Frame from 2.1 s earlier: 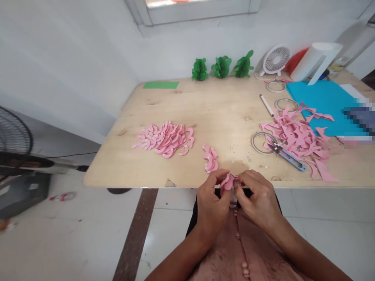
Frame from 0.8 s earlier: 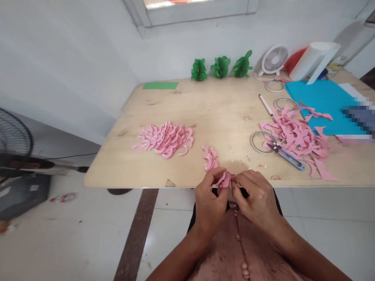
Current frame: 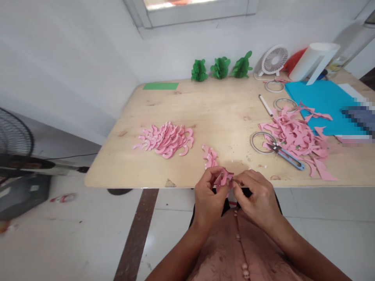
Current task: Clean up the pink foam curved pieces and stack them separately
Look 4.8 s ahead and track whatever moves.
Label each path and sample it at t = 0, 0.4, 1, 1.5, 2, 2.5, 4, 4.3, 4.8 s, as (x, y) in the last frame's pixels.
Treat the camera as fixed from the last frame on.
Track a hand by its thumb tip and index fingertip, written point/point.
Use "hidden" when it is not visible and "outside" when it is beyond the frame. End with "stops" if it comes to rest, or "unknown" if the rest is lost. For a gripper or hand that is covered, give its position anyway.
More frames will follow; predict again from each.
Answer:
pink curved foam cutout: (224, 179) (226, 180) (225, 180) (225, 183) (225, 183) (228, 185) (229, 185) (234, 180) (232, 180)
left hand: (229, 181)/(226, 173) (228, 182)/(229, 174) (232, 181)/(228, 171) (232, 182)/(227, 172) (232, 182)/(225, 173) (233, 181)/(226, 174) (237, 181)/(229, 171) (229, 176)/(230, 170) (235, 182)/(228, 175)
right hand: (236, 182)/(233, 188) (236, 180)/(235, 190) (235, 181)/(234, 189) (236, 182)/(235, 191) (234, 183)/(233, 192) (260, 165)/(260, 163) (238, 180)/(236, 187) stops

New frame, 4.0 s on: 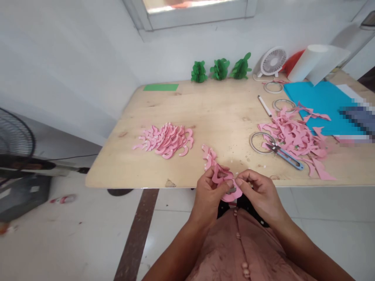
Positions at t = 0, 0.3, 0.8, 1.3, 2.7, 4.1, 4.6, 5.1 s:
pink curved foam cutout: (229, 185) (233, 180) (231, 180) (229, 180) (228, 175) (238, 180) (237, 177) (236, 171)
left hand: (235, 181)/(228, 171) (228, 176)/(229, 170) (234, 182)/(227, 174) (234, 180)/(227, 178) (229, 177)/(226, 172) (236, 180)/(238, 171) (238, 177)/(239, 171) (233, 173)/(234, 169)
right hand: (237, 180)/(235, 187) (238, 177)/(236, 183) (237, 179)/(236, 186) (235, 182)/(234, 188) (238, 183)/(237, 187) (238, 175)/(236, 172) (237, 172)/(236, 169) (240, 167)/(239, 171)

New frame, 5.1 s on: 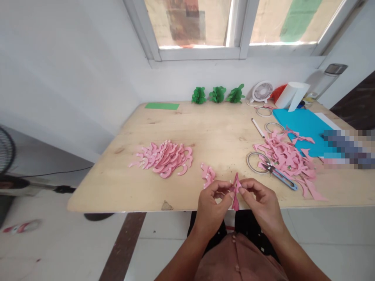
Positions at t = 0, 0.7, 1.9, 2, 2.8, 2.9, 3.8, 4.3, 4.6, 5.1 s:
pink curved foam cutout: (236, 191) (240, 194) (236, 194) (235, 194) (236, 198) (237, 198) (234, 202) (237, 205) (239, 206) (241, 211)
left hand: (234, 193)/(235, 189) (237, 195)/(241, 194) (235, 194)/(240, 196) (233, 194)/(240, 195) (230, 193)/(233, 201) (230, 193)/(233, 201) (235, 188)/(235, 191) (237, 193)/(238, 195) (237, 197)/(238, 199) (239, 200)/(239, 200)
right hand: (240, 188)/(239, 191) (241, 191)/(240, 195) (241, 195)/(239, 197) (241, 195)/(238, 199) (244, 192)/(242, 194) (244, 192)/(242, 194) (241, 196)/(238, 201) (241, 196)/(239, 197) (243, 196)/(241, 194) (243, 200)/(238, 200)

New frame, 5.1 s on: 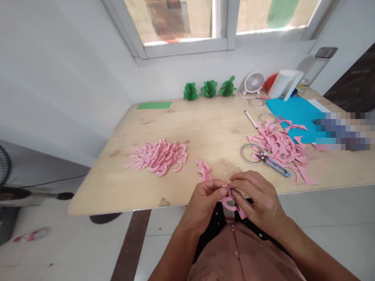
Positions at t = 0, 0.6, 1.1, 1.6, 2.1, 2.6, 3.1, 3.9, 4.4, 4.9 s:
right hand: (234, 189)/(229, 190) (234, 189)/(229, 192) (235, 189)/(229, 191) (235, 188)/(230, 192) (237, 189)/(230, 193) (239, 193)/(233, 196) (239, 193)/(233, 193) (239, 191)/(234, 193) (269, 171)/(270, 168) (237, 192)/(236, 197)

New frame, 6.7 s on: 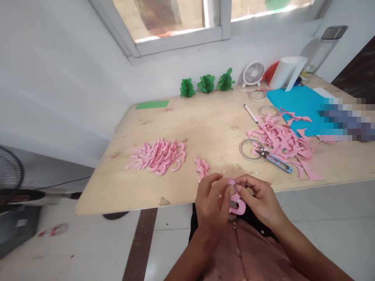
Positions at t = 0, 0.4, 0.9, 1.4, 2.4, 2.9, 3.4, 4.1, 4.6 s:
left hand: (226, 189)/(229, 180) (227, 189)/(234, 183) (226, 189)/(233, 186) (225, 187)/(230, 187) (227, 189)/(233, 188) (225, 188)/(229, 189) (233, 186)/(232, 185) (226, 177)/(228, 180) (226, 170)/(230, 170)
right hand: (236, 186)/(232, 190) (235, 188)/(230, 191) (235, 190)/(230, 191) (235, 189)/(231, 192) (236, 190)/(232, 194) (236, 190)/(232, 195) (240, 187)/(236, 192) (241, 185)/(238, 191) (244, 183)/(241, 186)

